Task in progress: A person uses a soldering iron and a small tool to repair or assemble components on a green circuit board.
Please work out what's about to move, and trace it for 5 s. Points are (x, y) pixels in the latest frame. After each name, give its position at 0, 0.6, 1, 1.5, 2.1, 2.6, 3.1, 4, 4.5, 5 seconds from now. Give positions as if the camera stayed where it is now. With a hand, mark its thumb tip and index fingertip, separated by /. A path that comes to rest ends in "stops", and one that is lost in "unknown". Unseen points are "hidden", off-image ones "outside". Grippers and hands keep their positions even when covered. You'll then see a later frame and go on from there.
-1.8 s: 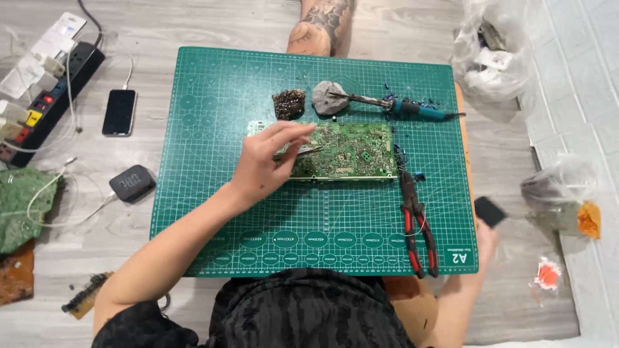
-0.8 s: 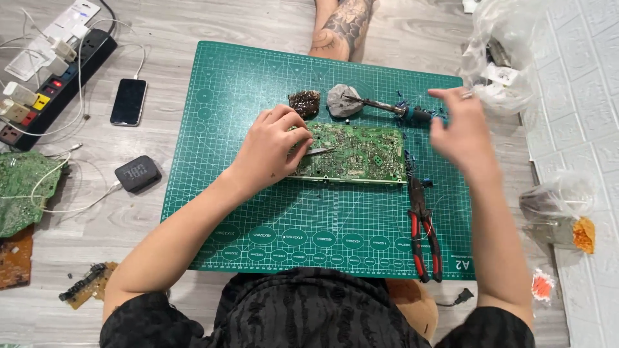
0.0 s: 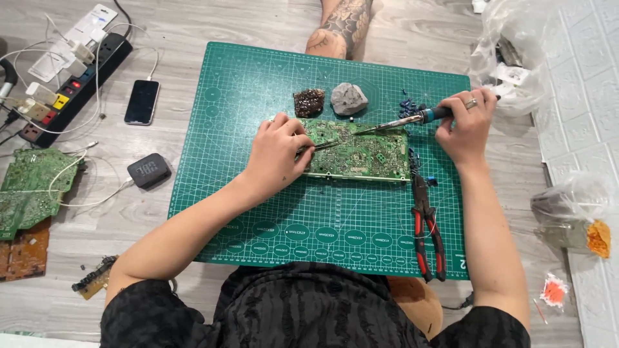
metal tweezers: (317, 147) (323, 145) (322, 145) (326, 142) (327, 141) (326, 144) (327, 139) (325, 143) stops
left hand: (311, 148)/(309, 147) (313, 144)/(313, 144) (313, 144)/(313, 144) (319, 140)/(318, 144) (317, 143)/(316, 140) (318, 143)/(315, 139) (317, 142)/(322, 135) (322, 144)/(317, 142) stops
right hand: (450, 120)/(439, 109) (454, 114)/(433, 101) (456, 114)/(434, 108) (455, 113)/(434, 109) (444, 107)/(439, 112) stops

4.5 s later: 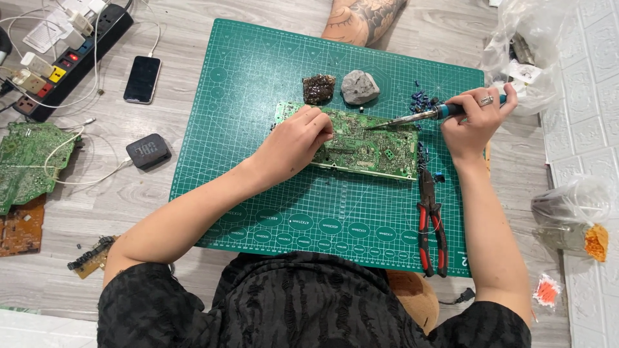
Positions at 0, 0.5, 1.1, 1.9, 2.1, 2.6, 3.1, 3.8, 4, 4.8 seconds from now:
right hand: (459, 104)/(449, 105) (456, 105)/(447, 105) (454, 102)/(448, 107) (455, 101)/(449, 106) (461, 103)/(448, 104) (461, 108)/(447, 92) (452, 109)/(441, 100) (449, 105)/(444, 108) (440, 100)/(445, 100) (443, 97)/(445, 94)

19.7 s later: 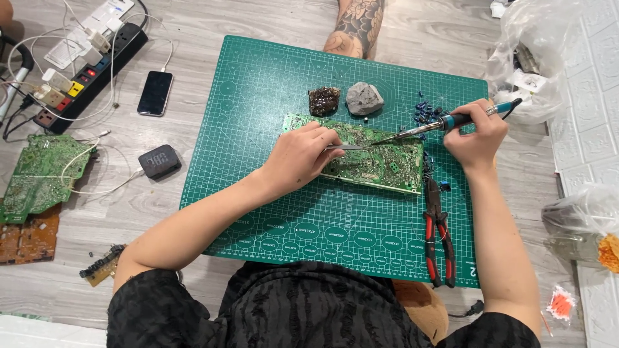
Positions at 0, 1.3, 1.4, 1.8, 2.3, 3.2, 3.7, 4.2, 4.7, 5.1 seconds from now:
teal-handled soldering iron: (447, 122) (444, 123) (445, 122) (448, 120) (448, 122) (455, 115) (451, 115) (480, 108) (474, 112) (468, 112)
right hand: (461, 124)/(451, 117) (461, 126)/(450, 119) (462, 126)/(450, 119) (465, 124)/(454, 117) (464, 124)/(454, 118) (468, 120)/(463, 110) (463, 123)/(457, 113) (490, 116)/(490, 107) (483, 117)/(482, 107) (480, 120)/(476, 107)

